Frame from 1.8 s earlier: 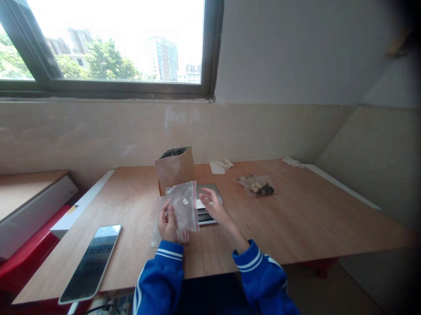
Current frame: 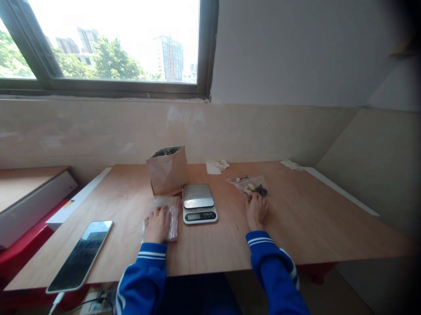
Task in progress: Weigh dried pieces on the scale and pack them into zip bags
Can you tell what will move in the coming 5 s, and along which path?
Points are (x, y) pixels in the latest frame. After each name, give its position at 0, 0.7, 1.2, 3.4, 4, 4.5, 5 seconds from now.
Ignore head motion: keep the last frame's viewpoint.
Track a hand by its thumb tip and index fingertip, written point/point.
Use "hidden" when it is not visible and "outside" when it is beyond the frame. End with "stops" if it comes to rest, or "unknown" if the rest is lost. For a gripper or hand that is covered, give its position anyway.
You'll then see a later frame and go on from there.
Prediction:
clear zip bag with red seal: (253, 186) (255, 194) (236, 239) (214, 229) (207, 224) (207, 225) (202, 223)
handful of tan and dark dried pieces: (255, 190) (249, 209) (237, 247) (214, 234) (205, 234) (204, 235) (206, 231)
left hand: (168, 212)/(168, 206) (198, 225)/(201, 220) (208, 231)/(213, 243) (198, 220)/(214, 218) (192, 220)/(200, 222) (190, 221)/(197, 234) (184, 218)/(187, 213)
right hand: (251, 199)/(251, 197) (257, 199)/(256, 197) (253, 213)/(255, 212) (231, 225)/(232, 240) (214, 226)/(208, 213) (201, 235)/(202, 218) (195, 235)/(200, 213)

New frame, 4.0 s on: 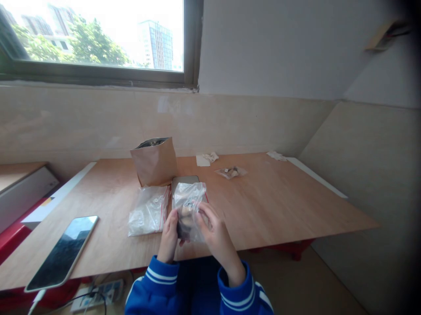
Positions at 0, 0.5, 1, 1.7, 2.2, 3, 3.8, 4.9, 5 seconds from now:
clear zip bag with red seal: (189, 212) (190, 213) (187, 212) (177, 208) (171, 203) (149, 204) stops
handful of tan and dark dried pieces: (187, 221) (187, 222) (190, 220) (202, 211) (202, 207) (177, 122) (149, 138) (151, 145) (152, 146)
few small dark and brown dried pieces: hidden hidden hidden (170, 222) (173, 212) (153, 214) stops
left hand: (178, 211)/(187, 213) (176, 211)/(184, 224) (170, 209)/(175, 205) (163, 207)/(173, 206) (157, 208)/(170, 202) (151, 207)/(152, 201) (152, 208)/(151, 202) (151, 207)/(152, 203) (147, 207)/(150, 202)
right hand: (199, 214)/(193, 203) (187, 224)/(188, 208) (180, 224)/(187, 204) (201, 205)/(202, 200) (208, 201)/(204, 198) (174, 117)/(178, 112) (142, 139)/(144, 135) (147, 147)/(151, 145) (148, 147)/(152, 144)

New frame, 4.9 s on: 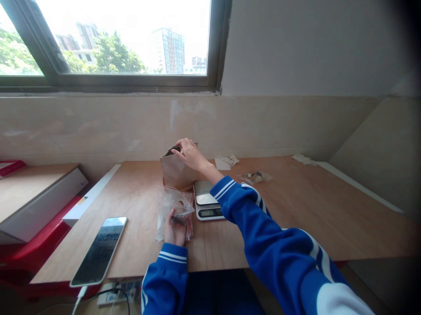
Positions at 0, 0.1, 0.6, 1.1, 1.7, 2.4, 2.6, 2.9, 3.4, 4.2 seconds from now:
clear zip bag with red seal: (176, 205) (175, 205) (176, 203) (172, 201) (176, 200) (179, 196) (178, 196) (178, 197) (178, 196) (178, 199)
few small dark and brown dried pieces: (179, 217) (179, 218) (179, 214) (179, 215) (185, 215) (181, 207) (181, 205) (182, 204) (186, 201) (190, 197)
left hand: (176, 210)/(177, 205) (172, 210)/(176, 205) (163, 212)/(176, 203) (170, 214)/(175, 204) (186, 219)/(183, 210) (184, 211)/(178, 213) (182, 210)/(177, 215) (181, 210)/(177, 214) (180, 211)/(176, 212) (174, 210)/(174, 208)
right hand: (174, 150)/(177, 148) (175, 149)/(178, 147) (176, 142)/(183, 142) (187, 136)/(184, 145) (188, 196)/(182, 199) (188, 210)/(185, 201) (188, 203)/(188, 196) (191, 198)/(189, 193) (185, 206)/(182, 201) (188, 202)/(185, 203)

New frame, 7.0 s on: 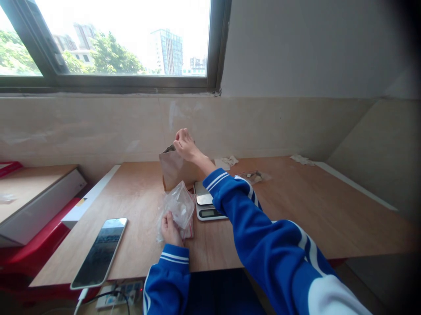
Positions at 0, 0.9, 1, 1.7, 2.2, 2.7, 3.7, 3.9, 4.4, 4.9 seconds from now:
clear zip bag with red seal: (178, 206) hidden hidden (192, 205) (184, 202) (177, 210) stops
clear zip bag with red seal: (257, 177) (257, 177) (257, 177) (257, 177) (257, 177) (257, 177) (245, 209) (243, 233) (238, 240) (223, 228)
handful of cream, brown and black dried pieces: (255, 177) (255, 177) (255, 177) (255, 177) (255, 177) (255, 177) (244, 212) (242, 243) (242, 252) (226, 247)
right hand: (177, 141)/(176, 139) (177, 147)/(173, 148) (178, 149)/(174, 148) (208, 190)/(202, 192) (210, 219)/(209, 221) (244, 183)/(244, 175) (266, 201)/(263, 199) (255, 206)/(250, 205) (251, 210)/(256, 213) (223, 227)/(223, 237)

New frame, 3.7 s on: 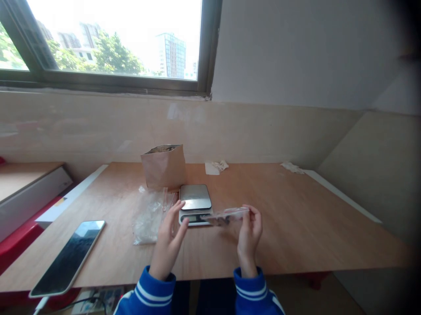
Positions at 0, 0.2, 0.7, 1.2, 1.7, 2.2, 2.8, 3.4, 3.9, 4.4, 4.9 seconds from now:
clear zip bag with red seal: (225, 217) (217, 244) (209, 251) (197, 237) (201, 230) (204, 230) (203, 228) (205, 231) (196, 225) (199, 226) (200, 235)
handful of cream, brown and black dried pieces: (224, 220) (215, 254) (213, 264) (197, 258) (202, 231) (203, 238) (196, 238) (199, 237) (202, 227) (197, 233) (198, 236)
left hand: (187, 222)/(186, 203) (210, 238)/(210, 243) (207, 236)/(204, 252) (197, 230)/(195, 240) (181, 226)/(178, 242) (190, 226)/(208, 229) (186, 226)/(199, 229) (192, 230)/(198, 224) (183, 224)/(190, 222) (186, 231)/(189, 220) (189, 233)/(187, 220)
right hand: (246, 209)/(244, 207) (232, 215)/(229, 213) (227, 219)/(233, 222) (197, 236)/(196, 247) (222, 224)/(227, 239) (229, 226)/(225, 238) (201, 235)/(204, 216) (204, 234)/(205, 222) (211, 225)/(214, 219) (200, 237)/(201, 222) (188, 242)/(193, 220)

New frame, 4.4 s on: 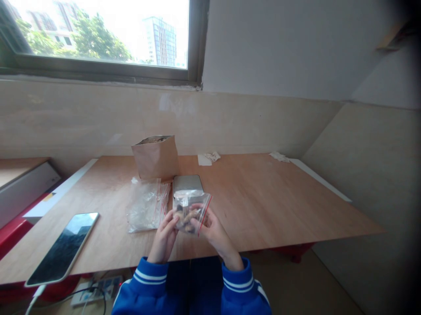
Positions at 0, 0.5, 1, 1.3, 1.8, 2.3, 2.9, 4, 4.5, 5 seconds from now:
clear zip bag with red seal: (191, 212) (192, 220) (154, 202) (148, 204) (149, 204) (148, 205) (148, 205) (148, 206) (149, 205) (149, 202)
handful of cream, brown and black dried pieces: (189, 218) (190, 221) (200, 207) (184, 172) (141, 123) (147, 131) (148, 140) stops
left hand: (179, 217)/(182, 208) (182, 219)/(180, 208) (149, 208)/(149, 206) (137, 204)/(137, 210) (140, 209)/(142, 213) (140, 208)/(142, 212) (140, 207)/(142, 213) (139, 209)/(141, 211) (138, 208)/(140, 211) (138, 211)/(133, 212)
right hand: (192, 220)/(193, 208) (181, 226)/(185, 207) (206, 205)/(204, 199) (193, 169)/(194, 165) (142, 126)/(144, 119) (148, 132)/(152, 127) (149, 142)/(152, 141) (161, 137)/(160, 135) (158, 164)/(159, 168) (159, 197)/(163, 192)

